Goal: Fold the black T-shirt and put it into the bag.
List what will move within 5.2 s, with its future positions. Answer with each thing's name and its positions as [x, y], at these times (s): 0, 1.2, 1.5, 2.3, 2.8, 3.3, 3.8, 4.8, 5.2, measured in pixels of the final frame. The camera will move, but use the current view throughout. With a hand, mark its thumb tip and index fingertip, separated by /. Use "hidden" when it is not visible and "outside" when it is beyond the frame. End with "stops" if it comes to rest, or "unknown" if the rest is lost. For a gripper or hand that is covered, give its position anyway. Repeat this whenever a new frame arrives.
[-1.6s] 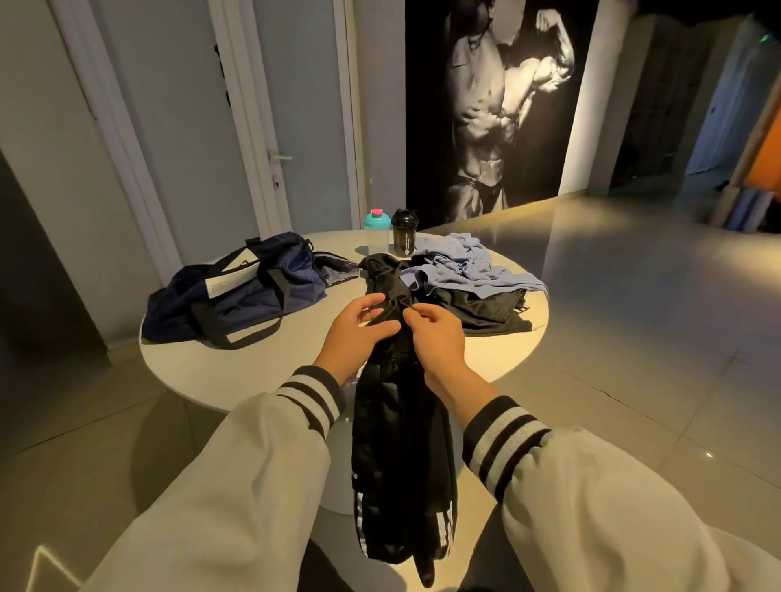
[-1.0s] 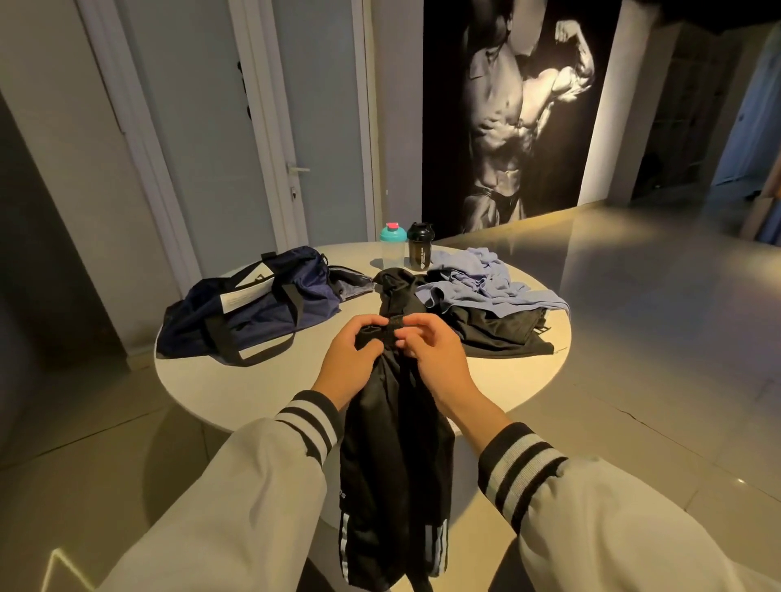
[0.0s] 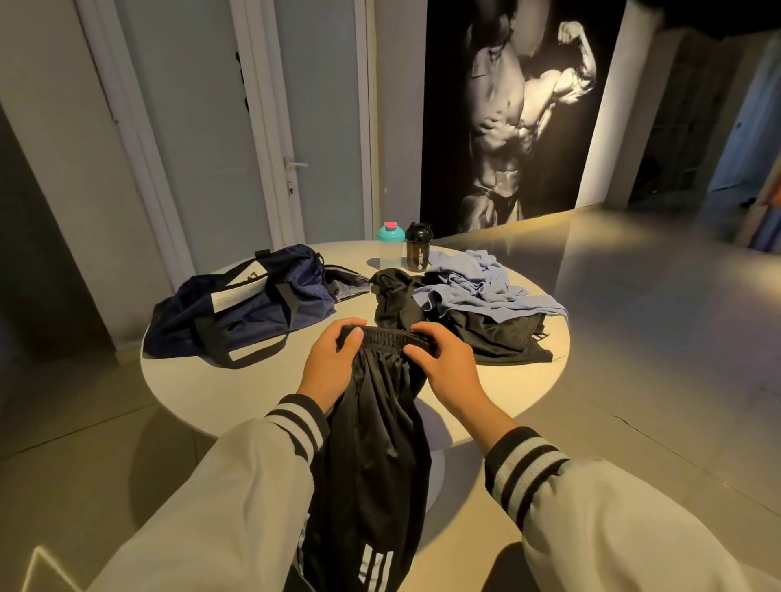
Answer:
black shorts with white stripes: [370, 464] [416, 520] [389, 506] [402, 490] [398, 490] [397, 487] [416, 474] [404, 491] [388, 507]
left hand: [356, 330]/[364, 322] [382, 392]/[382, 385] [380, 387]/[378, 378] [370, 361]/[368, 358] [377, 365]/[380, 356] [381, 355]/[386, 348] [387, 368]/[390, 359] [359, 383]/[360, 365] [353, 379]/[358, 368]
right hand: [408, 345]/[410, 333] [443, 414]/[449, 403] [445, 392]/[440, 396] [446, 377]/[447, 374] [458, 388]/[432, 372] [417, 377]/[419, 369] [428, 373]/[426, 359] [418, 385]/[430, 374] [418, 385]/[435, 387]

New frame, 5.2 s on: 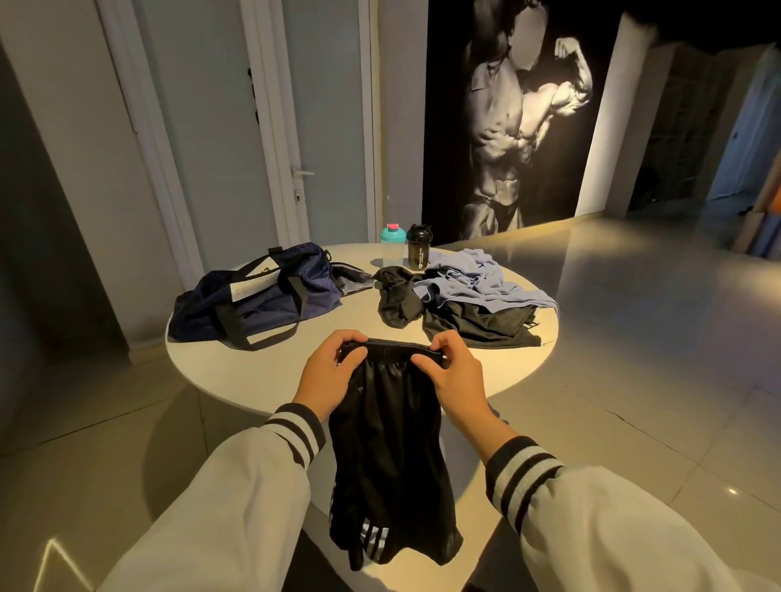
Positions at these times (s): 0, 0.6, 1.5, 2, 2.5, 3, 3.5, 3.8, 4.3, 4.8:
black shorts with white stripes: [390, 454] [388, 437] [372, 305] [368, 320] [364, 324] [364, 325] [363, 328] [366, 328] [353, 324] [366, 334]
left hand: [359, 348]/[364, 338] [367, 326]/[366, 315] [349, 260]/[351, 250] [338, 353]/[346, 339] [331, 349]/[338, 335] [326, 352]/[339, 336] [323, 353]/[334, 337] [343, 363]/[350, 341] [364, 349]/[368, 338] [346, 365]/[361, 348]
right hand: [416, 352]/[431, 353] [417, 331]/[415, 325] [391, 261]/[387, 247] [382, 344]/[372, 335] [381, 349]/[371, 337] [372, 357]/[370, 341] [376, 356]/[370, 342] [363, 360]/[369, 343] [372, 349]/[371, 346] [393, 342]/[391, 329]

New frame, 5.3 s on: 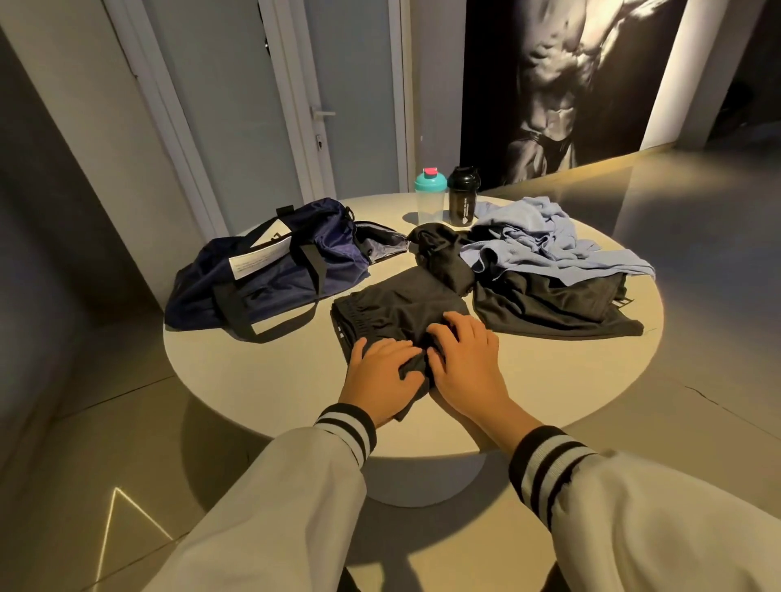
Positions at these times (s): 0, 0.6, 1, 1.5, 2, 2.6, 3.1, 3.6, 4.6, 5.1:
black shorts with white stripes: [397, 320] [410, 326] [408, 327] [413, 327] [410, 328] [412, 349] [415, 347] [415, 342] [414, 337] [421, 343]
left hand: [417, 368]/[420, 345] [436, 380]/[429, 352] [403, 349]/[411, 350] [417, 368]/[411, 350] [369, 349]/[365, 333] [364, 349]/[356, 323] [383, 355]/[368, 330] [415, 364]/[412, 349] [396, 357]/[399, 349] [400, 365]/[400, 332]
right hand: [435, 347]/[434, 332] [449, 355]/[449, 352] [424, 378]/[419, 353] [437, 358]/[433, 344] [449, 353]/[441, 348] [461, 349]/[461, 347] [446, 365]/[445, 353] [456, 353]/[446, 346] [448, 360]/[443, 343] [453, 330]/[453, 334]

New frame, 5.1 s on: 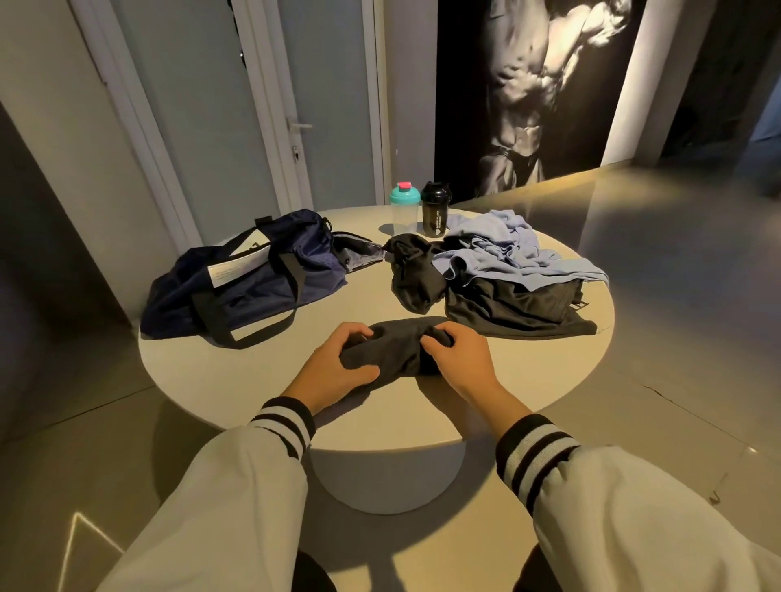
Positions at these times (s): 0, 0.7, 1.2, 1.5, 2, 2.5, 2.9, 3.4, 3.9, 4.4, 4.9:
black shorts with white stripes: [395, 347] [393, 341] [394, 345] [394, 349] [387, 350] [399, 337] [412, 354] [399, 308] [323, 232] [220, 227] [234, 282]
navy duffel bag: [245, 277] [245, 277] [245, 277] [245, 277] [245, 277] [245, 277] [245, 277] [245, 277] [245, 277] [268, 259] [258, 281]
left hand: [375, 368]/[375, 337] [358, 329]/[325, 323] [363, 337]/[350, 325] [341, 333]/[339, 327] [326, 343]/[348, 335] [374, 340]/[359, 341] [401, 328]/[384, 327] [397, 306]/[388, 285] [320, 217]/[318, 218] [211, 211]/[210, 201] [229, 265]/[241, 268]
right hand: [424, 335]/[425, 338] [445, 332]/[456, 321] [447, 345]/[436, 321] [446, 349]/[439, 324] [426, 343]/[428, 321] [423, 336]/[427, 319] [422, 340]/[417, 322] [412, 302]/[403, 279] [334, 224]/[326, 206] [252, 226]/[254, 226] [270, 259]/[282, 259]

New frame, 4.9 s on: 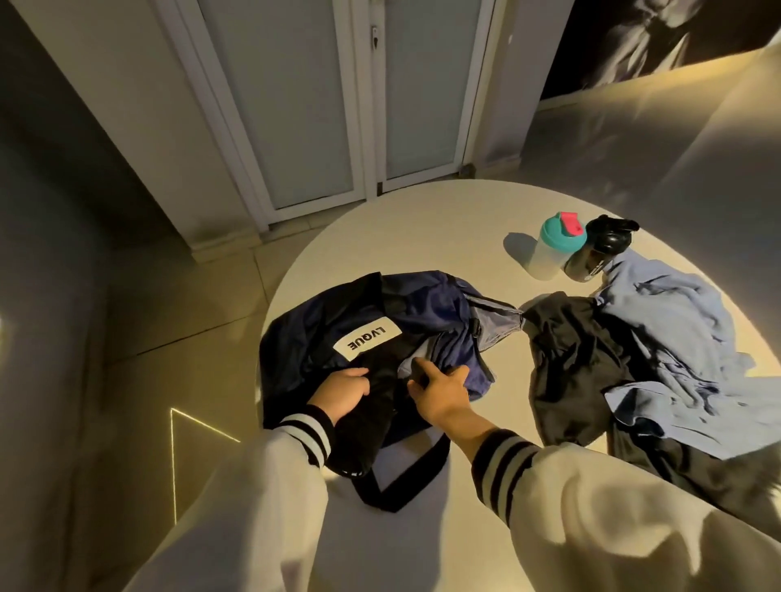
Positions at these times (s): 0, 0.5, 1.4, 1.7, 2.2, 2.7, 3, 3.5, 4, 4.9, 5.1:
black shorts with white stripes: [369, 409] [373, 379] [389, 362] [382, 361] [387, 352] [357, 345] [360, 349] [385, 357] [399, 363] [418, 379] [418, 379]
left hand: [364, 390]/[369, 372] [358, 364]/[357, 342] [375, 372]/[368, 351] [387, 405]/[367, 365] [349, 351]/[336, 332] [335, 348]/[323, 316] [346, 362]/[347, 340] [376, 387]/[369, 354] [388, 398]/[392, 380] [566, 440]/[570, 418] [590, 433]/[584, 399]
right hand: [410, 380]/[417, 362] [412, 394]/[405, 369] [424, 401]/[418, 367] [429, 403]/[430, 369] [360, 359]/[351, 335] [357, 371]/[358, 340] [362, 363]/[357, 341] [397, 383]/[394, 366] [421, 395]/[409, 376] [599, 440]/[587, 419] [615, 431]/[615, 404]

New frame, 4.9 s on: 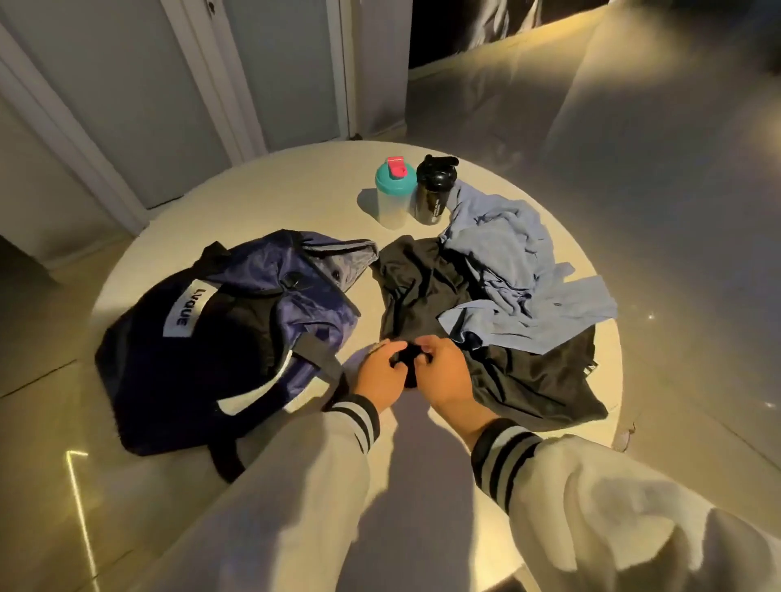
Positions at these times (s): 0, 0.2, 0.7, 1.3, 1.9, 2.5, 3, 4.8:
black T-shirt: [417, 299] [422, 297] [415, 303] [406, 368] [412, 368] [431, 372] [435, 397] [374, 382]
left hand: [397, 367]/[404, 346] [428, 356]/[422, 327] [416, 358]/[420, 344] [403, 457]/[414, 453] [429, 465]/[435, 455] [461, 466]/[457, 443] [452, 479]/[456, 451] unknown
right hand: [423, 359]/[416, 343] [447, 349]/[447, 326] [445, 354]/[446, 332] [426, 435]/[433, 402] [447, 439]/[443, 413] [489, 451]/[480, 421] [508, 493]/[491, 490] [370, 442]/[363, 421]

